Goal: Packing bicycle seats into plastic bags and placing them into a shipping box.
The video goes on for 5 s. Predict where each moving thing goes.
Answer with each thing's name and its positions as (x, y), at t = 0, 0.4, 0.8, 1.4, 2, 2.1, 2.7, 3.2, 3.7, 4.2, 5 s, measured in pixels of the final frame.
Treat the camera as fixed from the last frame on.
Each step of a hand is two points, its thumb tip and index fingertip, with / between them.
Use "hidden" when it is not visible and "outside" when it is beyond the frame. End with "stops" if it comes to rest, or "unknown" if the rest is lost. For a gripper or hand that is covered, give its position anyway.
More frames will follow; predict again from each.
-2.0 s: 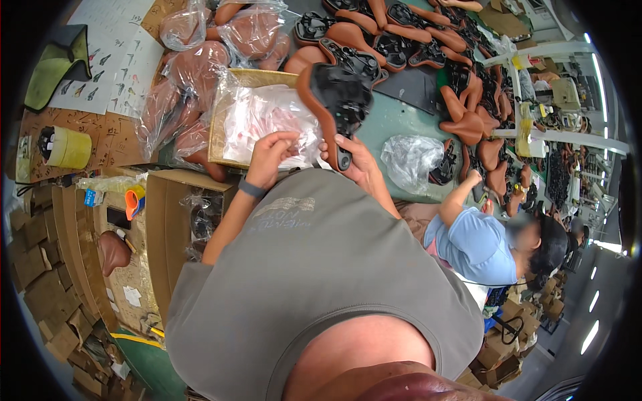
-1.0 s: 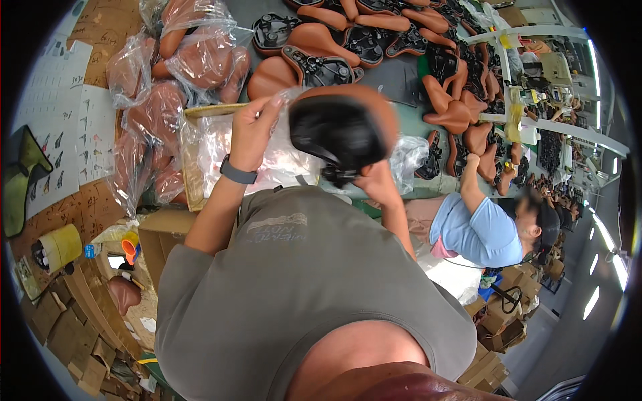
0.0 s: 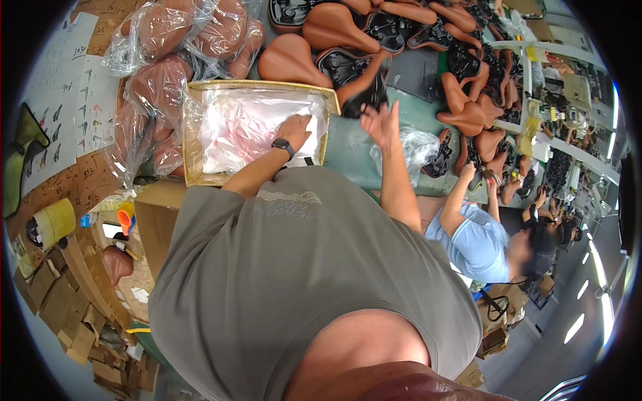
brown bicycle seat: (365, 86) (358, 167) (352, 170) (315, 143) (385, 135) (346, 123) (327, 87) outside outside hidden hidden
brown bicycle seat: (289, 59) (289, 59) (289, 59) (289, 59) (289, 59) (289, 59) (289, 59) (294, 57) (307, 48) (372, 183) (340, 165)
clear plastic bag: hidden hidden (264, 128) (252, 154) (239, 113) (255, 112) (314, 45) outside outside hidden hidden
clear plastic bag: hidden hidden hidden hidden hidden hidden hidden hidden hidden (269, 128) (270, 174)
left hand: (310, 130)/(312, 116) (309, 139)/(301, 138) (296, 128)/(298, 128) (299, 179)/(298, 175) (224, 144)/(229, 130) (292, 147)/(293, 139) (327, 64)/(338, 57) outside (306, 135)/(313, 121) (318, 138)/(308, 134) (292, 190)/(293, 186)
right hand: (399, 101)/(372, 96) (386, 168)/(366, 162) (344, 193)/(372, 178) (321, 188)/(308, 171) (366, 202)/(347, 159) (347, 199)/(322, 165) (331, 129)/(345, 100) (326, 79)/(338, 71) (322, 68)/(338, 64) (358, 202)/(366, 188) (344, 207)/(329, 181)

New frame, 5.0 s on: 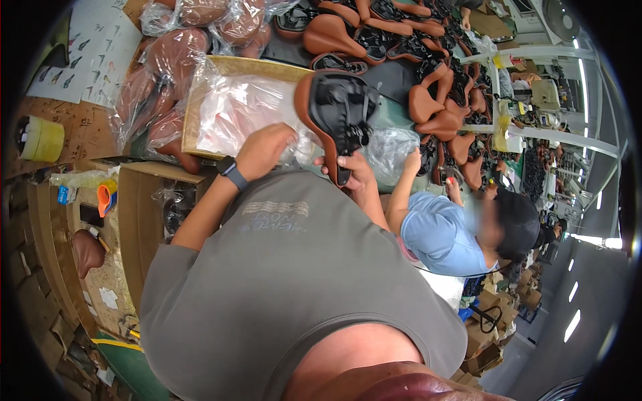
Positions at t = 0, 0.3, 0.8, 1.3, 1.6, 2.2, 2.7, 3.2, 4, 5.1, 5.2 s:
brown bicycle seat: (337, 112) (326, 87) (320, 103) outside outside outside stops
brown bicycle seat: (332, 36) (332, 36) (332, 36) (327, 34) (324, 33) (326, 40) (351, 145) (303, 96) (342, 92) (202, 3) (202, 3)
brown bicycle seat: (337, 64) (337, 64) (337, 64) (337, 64) (337, 64) (337, 64) (337, 64) hidden hidden (350, 122) (344, 138)
clear plastic bag: (271, 125) (254, 121) (301, 66) outside outside outside stops
clear plastic bag: hidden hidden hidden hidden hidden hidden (258, 116) (247, 117) (347, 64) (196, 5) (196, 5)
left hand: (291, 141)/(292, 139) (229, 123)/(239, 116) (300, 60)/(304, 63) (326, 27)/(321, 32) outside (308, 124)/(306, 123) (287, 115)/(285, 117) (280, 132)/(285, 130) (337, 104)/(345, 100) (308, 115)/(305, 115) (312, 119)/(304, 116)
right hand: (340, 160)/(324, 141) (329, 131)/(317, 115) (337, 145)/(358, 100) (337, 73)/(345, 42) (353, 51)/(360, 36) (337, 62)/(351, 46) (359, 170)/(354, 161) (310, 134)/(302, 119) (337, 136)/(352, 113) (375, 125)/(356, 129) (347, 150)/(344, 161)

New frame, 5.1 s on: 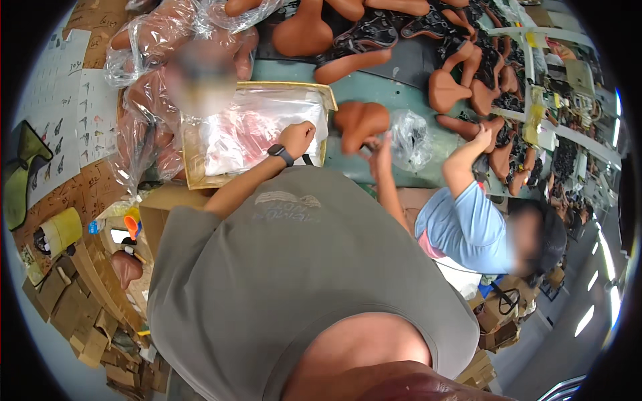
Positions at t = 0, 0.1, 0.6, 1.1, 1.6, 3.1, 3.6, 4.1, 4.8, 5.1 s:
brown bicycle seat: (361, 124) (356, 139) (365, 141) (362, 166) (309, 185) (101, 41) (135, 1) stops
brown bicycle seat: (351, 64) (351, 64) (351, 64) (351, 64) (351, 64) (317, 68) (361, 142) (361, 146) stops
clear plastic bag: hidden hidden (267, 131) (257, 154) (272, 208) (100, 50) outside stops
clear plastic bag: hidden hidden hidden hidden hidden hidden (259, 138) (261, 127) (260, 128) (267, 123)
left hand: (312, 126)/(309, 126) (319, 125)/(310, 121) (295, 140)/(296, 135) (268, 177)/(264, 173) (290, 215)/(291, 210) (95, 92)/(97, 83) (293, 140)/(289, 122) (286, 132)/(275, 108) (269, 117)/(269, 113) (303, 117)/(308, 110)
right hand: (388, 130)/(367, 133) (358, 157)/(357, 162) (351, 163)/(383, 157) (355, 204)/(350, 187) (341, 239)/(322, 222) (318, 73)/(340, 58) (373, 168)/(388, 150) (372, 179)/(387, 156) (380, 180)/(389, 151) (380, 181)/(389, 150)

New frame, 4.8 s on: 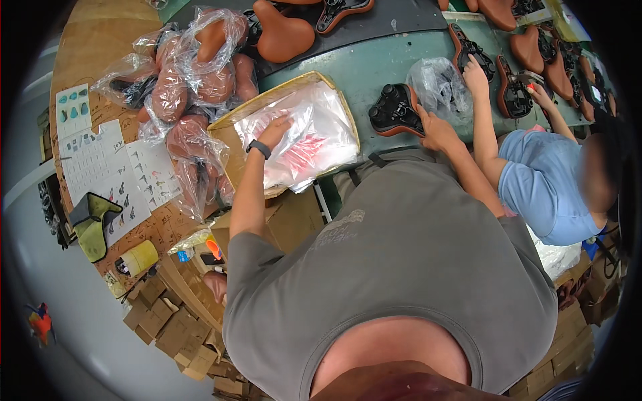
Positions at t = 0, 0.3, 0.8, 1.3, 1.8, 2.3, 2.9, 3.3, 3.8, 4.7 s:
brown bicycle seat: (397, 111) (397, 112) (397, 111) (387, 115) (308, 114) (274, 151) (154, 120) (150, 142) stops
brown bicycle seat: (283, 35) (283, 35) (283, 35) (283, 35) (283, 35) (283, 35) (283, 35) (293, 44) (383, 107) (319, 130)
clear plastic bag: (296, 132) (292, 125) (294, 127) (291, 133) (278, 155) (270, 175) (162, 134) (149, 146) stops
clear plastic bag: hidden hidden hidden hidden hidden hidden hidden hidden (300, 136) (287, 152)
left hand: (292, 120)/(294, 116) (315, 107)/(315, 99) (312, 122)/(310, 127) (323, 126)/(323, 127) (261, 187)/(262, 181) (224, 176)/(230, 162) (163, 180)/(165, 176) (212, 163)/(204, 160) (332, 140)/(326, 141) (305, 162)/(311, 157)
right hand: (425, 139)/(422, 104) (426, 140)/(422, 103) (415, 139)/(424, 104) (389, 134)/(389, 132) (332, 154)/(320, 144) (314, 185)/(287, 162) (184, 129)/(161, 113) (278, 30)/(273, 13) (407, 131)/(408, 117) (355, 174)/(340, 152)

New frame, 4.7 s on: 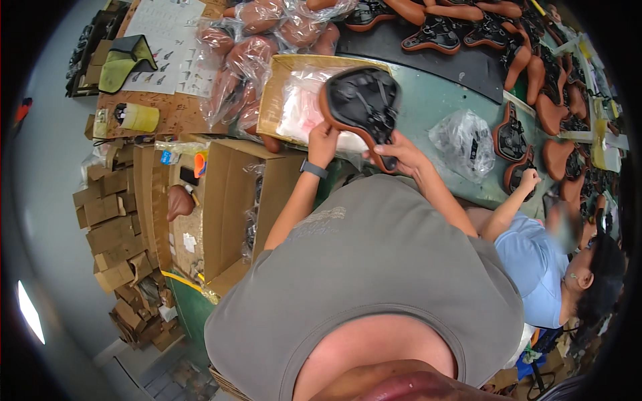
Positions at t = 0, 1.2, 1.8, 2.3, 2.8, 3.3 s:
brown bicycle seat: (361, 107) (272, 20) outside stops
brown bicycle seat: hidden hidden (401, 70) (424, 92) (424, 139) (394, 118)
clear plastic bag: (321, 115) (276, 32) outside stops
clear plastic bag: hidden hidden (333, 119) (333, 119) (332, 110) (337, 101)
left hand: (336, 123)/(342, 123) (256, 49)/(259, 47) (253, 80)/(250, 78) (350, 110)/(352, 108) (374, 118)/(370, 119) (346, 115)/(351, 117)
right hand: (375, 146)/(371, 127) (266, 30)/(279, 9) (390, 9)/outside (385, 75)/(395, 67) (422, 162)/(444, 148) (394, 156)/(397, 136)

